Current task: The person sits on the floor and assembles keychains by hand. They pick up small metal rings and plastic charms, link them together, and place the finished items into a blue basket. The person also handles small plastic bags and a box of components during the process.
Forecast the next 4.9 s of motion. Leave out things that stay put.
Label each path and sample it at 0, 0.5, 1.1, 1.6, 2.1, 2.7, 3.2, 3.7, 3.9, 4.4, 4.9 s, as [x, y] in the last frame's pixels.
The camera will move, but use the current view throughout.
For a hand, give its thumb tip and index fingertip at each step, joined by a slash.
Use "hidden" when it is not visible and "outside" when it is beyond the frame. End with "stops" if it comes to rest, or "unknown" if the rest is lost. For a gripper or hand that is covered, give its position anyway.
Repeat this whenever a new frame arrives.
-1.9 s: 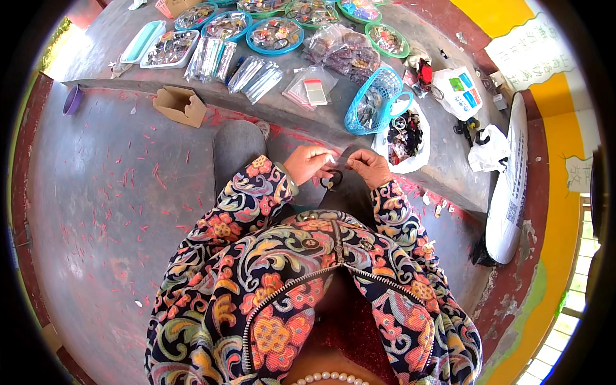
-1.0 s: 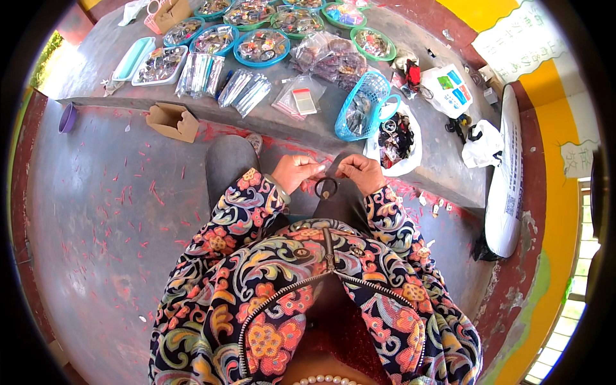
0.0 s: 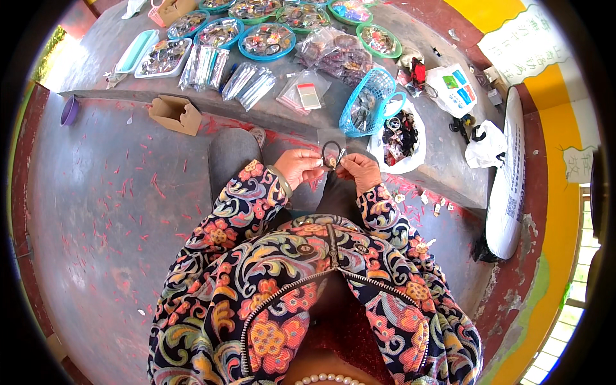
black hair tie in small clear bag: [331, 154] [331, 155] [328, 155] [331, 159] [328, 157] [325, 156] [331, 158] [326, 167] [326, 166] [325, 166] [331, 161]
left hand: [317, 160]/[321, 158] [317, 161]/[318, 161] [317, 160]/[320, 159] [318, 157]/[322, 159] [315, 157]/[318, 157] [317, 157]/[318, 158] [314, 147]/[317, 155] [320, 151]/[324, 152] [319, 150]/[324, 151] [318, 150]/[323, 153] [326, 156]/[328, 159]
right hand: [344, 159]/[342, 162] [340, 160]/[339, 162] [339, 158]/[337, 162] [342, 157]/[340, 158] [338, 159]/[336, 163] [337, 154]/[334, 157] [339, 162]/[339, 152] [337, 155]/[332, 156] [337, 156]/[334, 157] [334, 154]/[333, 152] [344, 148]/[342, 149]

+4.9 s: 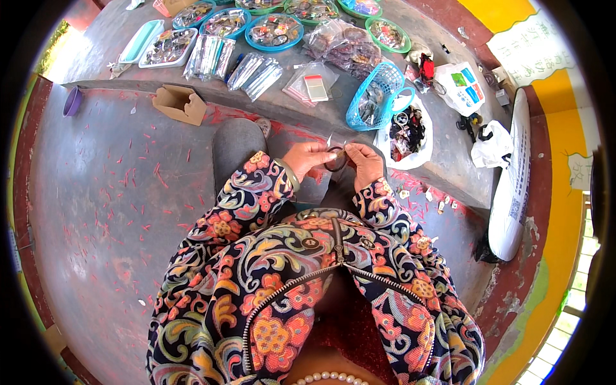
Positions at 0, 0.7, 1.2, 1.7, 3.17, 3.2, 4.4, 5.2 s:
black hair tie in small clear bag: [336, 159] [339, 164] [348, 155] [338, 158] [345, 145] [345, 145] hidden hidden
left hand: [331, 154]/[333, 156] [331, 167]/[333, 168] [328, 159]/[331, 160] [327, 151]/[331, 153] [336, 161]/[334, 167] [336, 161]/[333, 168] [325, 158]/[327, 164] [322, 166]/[322, 167]
right hand: [349, 146]/[347, 147] [349, 147]/[347, 146] [364, 140]/[362, 142] [354, 141]/[350, 145] [365, 135]/[362, 138] [365, 136]/[362, 139] [359, 110]/[357, 115] [319, 98]/[327, 99]

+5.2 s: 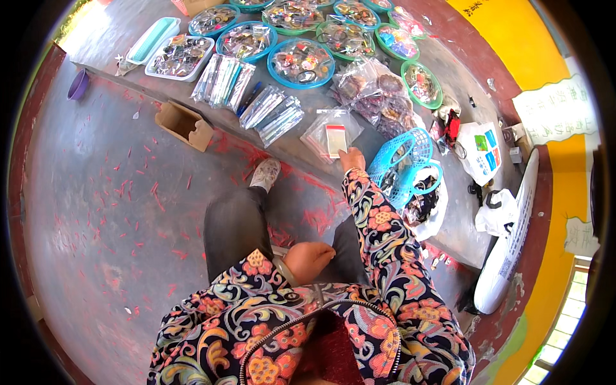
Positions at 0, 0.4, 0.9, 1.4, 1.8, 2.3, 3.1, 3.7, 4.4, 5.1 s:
stack of small bags with red strip: [336, 141] [342, 142] [353, 144] [359, 258] [356, 275] [354, 275] [354, 272] [355, 274] [336, 236] [339, 184]
single small clear plastic bag: hidden hidden hidden hidden hidden hidden hidden [372, 255] [379, 250] [346, 212]
left hand: [332, 255]/[331, 252] [343, 259]/[344, 253] [346, 252]/[344, 252] [352, 259]/[352, 241] [358, 255]/[361, 253] [360, 253]/[359, 249] [354, 266]/[365, 245] [354, 277]/[367, 254] [339, 233]/[342, 217] [332, 230]/[324, 211]
right hand: [340, 151]/[348, 152] [346, 156]/[355, 156] [363, 145]/[367, 145] [370, 246]/[366, 229] [376, 250]/[383, 244] [381, 250]/[385, 247] [382, 247]/[386, 245] [391, 237]/[390, 238] [387, 239]/[379, 239] [344, 191]/[349, 197]

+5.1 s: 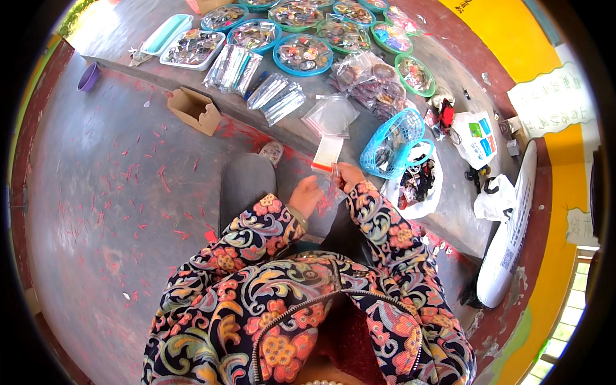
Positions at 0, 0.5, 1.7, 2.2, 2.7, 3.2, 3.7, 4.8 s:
stack of small bags with red strip: [327, 154] [331, 141] stops
single small clear plastic bag: [334, 183] [339, 177] [345, 207] [343, 211] [344, 212] [349, 201] [343, 213] [349, 213]
left hand: [321, 192]/[313, 178] [329, 200]/[333, 193] [340, 206]/[345, 205] [339, 208]/[345, 203] [339, 211]/[346, 203] [335, 196]/[344, 195] [337, 210]/[345, 203] [338, 209]/[340, 211]
right hand: [332, 163]/[337, 169] [344, 145]/[340, 155] [353, 218]/[348, 214] [355, 218]/[353, 216] [352, 218]/[358, 221] [360, 217]/[368, 219] [354, 225]/[356, 224] [363, 202]/[358, 204]

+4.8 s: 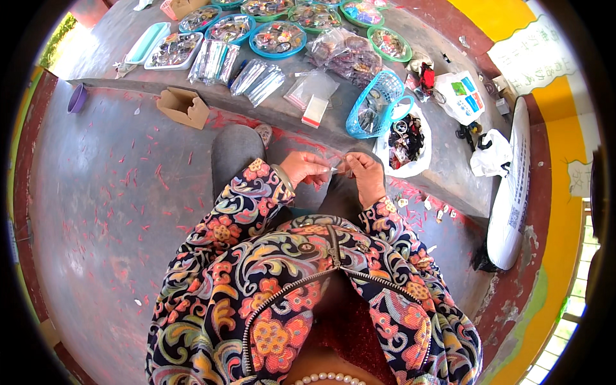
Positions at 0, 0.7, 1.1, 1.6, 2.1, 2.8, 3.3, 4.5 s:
single small clear plastic bag: [338, 168] [337, 167] [318, 167] [319, 168] [332, 160] [329, 168] [326, 171] [321, 162]
left hand: [326, 166]/[328, 169] [323, 162]/[322, 163] [320, 171]/[318, 167] [317, 167]/[316, 164] [320, 155]/[317, 150] [321, 161]/[331, 161] [321, 163]/[328, 160] [319, 159]/[323, 150]
right hand: [349, 156]/[345, 159] [356, 155]/[357, 152] [327, 179]/[319, 172] [330, 183]/[328, 178] [352, 154]/[346, 158] [344, 166]/[328, 163] [338, 172]/[326, 163] [327, 173]/[326, 168]

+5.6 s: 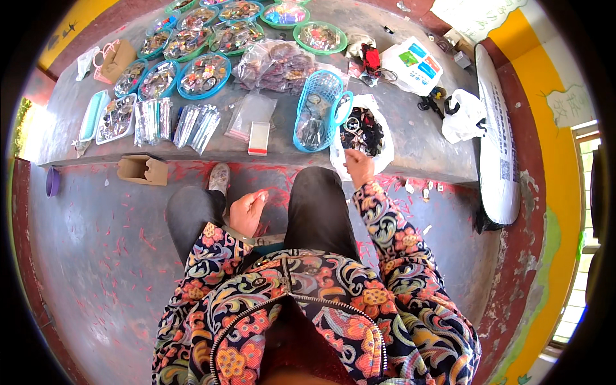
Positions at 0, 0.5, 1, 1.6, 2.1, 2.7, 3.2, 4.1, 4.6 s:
single small clear plastic bag: [265, 197] [271, 196] [276, 195] [275, 198] [275, 194] [273, 198] [277, 207] [280, 208] [277, 212]
black hair tie with charm: hidden hidden hidden hidden [334, 168] [277, 205] [280, 212] [283, 211] [280, 216]
left hand: [262, 197]/[264, 194] [268, 197]/[270, 196] [272, 198]/[275, 197] [270, 198]/[272, 197] [270, 196]/[274, 194] [276, 201]/[275, 203] [281, 210]/[284, 209] [279, 202]/[289, 199] [274, 198]/[286, 196]
right hand: [347, 157]/[345, 153] [365, 128]/[369, 120] [359, 131]/[358, 134] [377, 142]/[376, 142] [341, 163]/[337, 161] [282, 201]/[278, 198] [284, 209]/[283, 207] [291, 206]/[284, 201] [290, 205]/[284, 198]

